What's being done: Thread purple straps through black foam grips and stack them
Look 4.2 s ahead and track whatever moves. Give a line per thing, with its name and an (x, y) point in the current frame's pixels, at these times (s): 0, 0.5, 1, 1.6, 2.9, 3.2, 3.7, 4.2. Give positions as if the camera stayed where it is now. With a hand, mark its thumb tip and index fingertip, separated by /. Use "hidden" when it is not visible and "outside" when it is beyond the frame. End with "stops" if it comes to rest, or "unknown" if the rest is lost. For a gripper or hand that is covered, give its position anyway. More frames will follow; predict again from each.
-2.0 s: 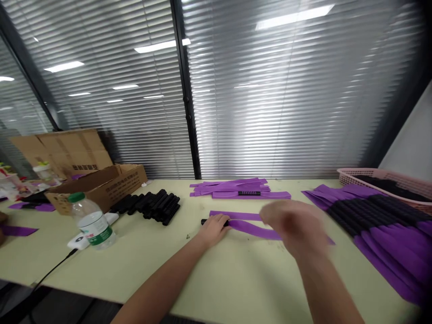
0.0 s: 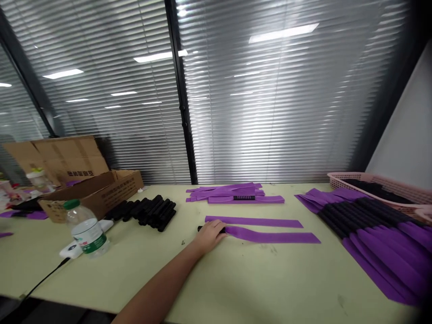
black foam grip: (211, 229) (211, 230) (212, 231) (211, 229) (217, 219) stops
left hand: (226, 234)/(228, 228) (227, 236)/(228, 230) (228, 236)/(228, 230) (222, 233)/(225, 224) (211, 222)/(213, 215) (213, 223)/(215, 216) stops

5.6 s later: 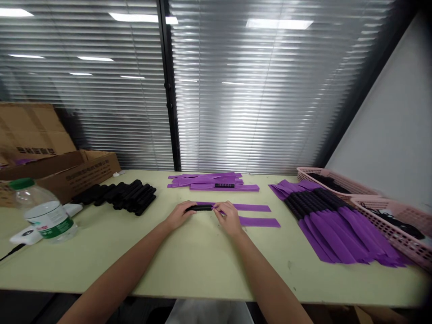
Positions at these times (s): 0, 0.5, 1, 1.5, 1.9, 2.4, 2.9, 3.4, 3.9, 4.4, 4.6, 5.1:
right hand: (215, 209)/(216, 214) (214, 210)/(216, 215) (213, 210)/(212, 210) (214, 209)/(210, 209) (213, 210)/(209, 211) (212, 212)/(208, 213) (212, 211)/(210, 209) (212, 212)/(209, 213) (211, 211)/(209, 208) (211, 211)/(208, 211) (211, 211)/(208, 211) (212, 210)/(209, 206)

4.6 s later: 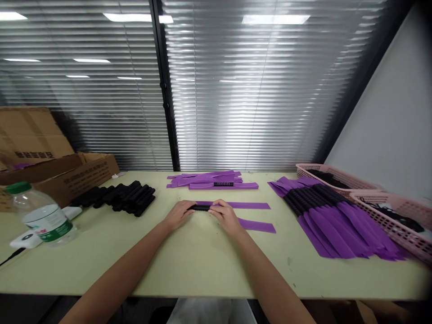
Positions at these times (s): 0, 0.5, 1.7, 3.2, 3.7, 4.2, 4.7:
purple strap: (242, 223) (243, 221) (250, 226) (189, 188) (163, 195) (165, 198) (172, 198)
black foam grip: (198, 207) (197, 204) (197, 204) (201, 201) (194, 203) (197, 203) (194, 198)
left hand: (195, 210)/(198, 205) (192, 207)/(195, 202) (194, 207)/(196, 207) (200, 204)/(207, 201) (181, 191)/(186, 190) (187, 194)/(189, 192) (181, 190)/(187, 194)
right hand: (210, 210)/(207, 210) (211, 209)/(208, 205) (221, 201)/(218, 195) (201, 214)/(202, 212) (206, 207)/(207, 208) (211, 204)/(212, 200) (217, 198)/(218, 196)

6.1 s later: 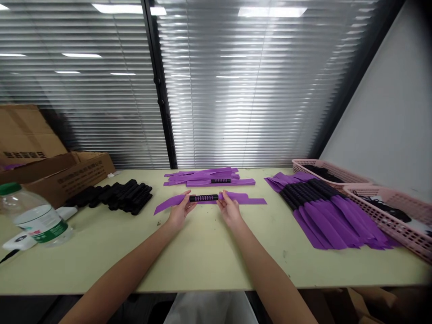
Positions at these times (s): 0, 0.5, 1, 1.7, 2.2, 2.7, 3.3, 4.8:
right hand: (224, 191)/(225, 192) (231, 190)/(230, 189) (219, 195)/(224, 195) (221, 192)/(222, 197) (222, 191)/(226, 197) (224, 192)/(226, 196) (239, 192)/(240, 187) (218, 195)/(222, 197)

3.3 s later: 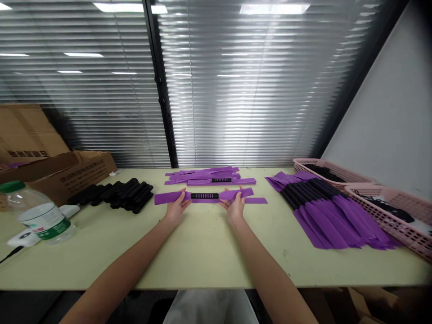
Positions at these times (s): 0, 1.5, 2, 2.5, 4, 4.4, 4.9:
purple strap: (205, 195) (204, 195) (207, 196) (204, 196) (327, 187) stops
black foam grip: (205, 195) (205, 195) (208, 196) (205, 196) (324, 185) stops
left hand: (184, 193)/(185, 189) (190, 197)/(186, 189) stops
right hand: (239, 191)/(241, 187) (219, 194)/(222, 196) (221, 194)/(222, 192) (218, 195)/(220, 192) (330, 187)/(342, 190) (318, 189)/(345, 192) (385, 194)/(422, 197)

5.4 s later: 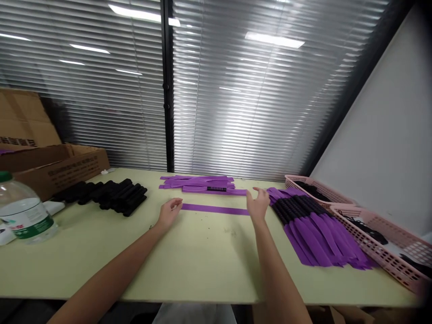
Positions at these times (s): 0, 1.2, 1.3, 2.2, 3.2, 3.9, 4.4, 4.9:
purple strap: (218, 210) (219, 210) (219, 211) (217, 213) (223, 225) (225, 228) stops
black foam grip: hidden (147, 200) (153, 201) (169, 205) (175, 203) (184, 210) (186, 212) (187, 214)
left hand: (184, 204)/(182, 200) (160, 203)/(154, 194) (160, 202)/(155, 194) (173, 206)/(174, 203) (182, 201)/(182, 197) (191, 213)/(194, 206) (195, 214)/(197, 204) (195, 217)/(198, 209)
right hand: (249, 191)/(253, 189) (223, 207)/(231, 201) (223, 207)/(231, 201) (197, 217)/(199, 208) (189, 235)/(186, 227) (194, 208)/(195, 209) (195, 210)/(196, 214) (195, 212)/(196, 214)

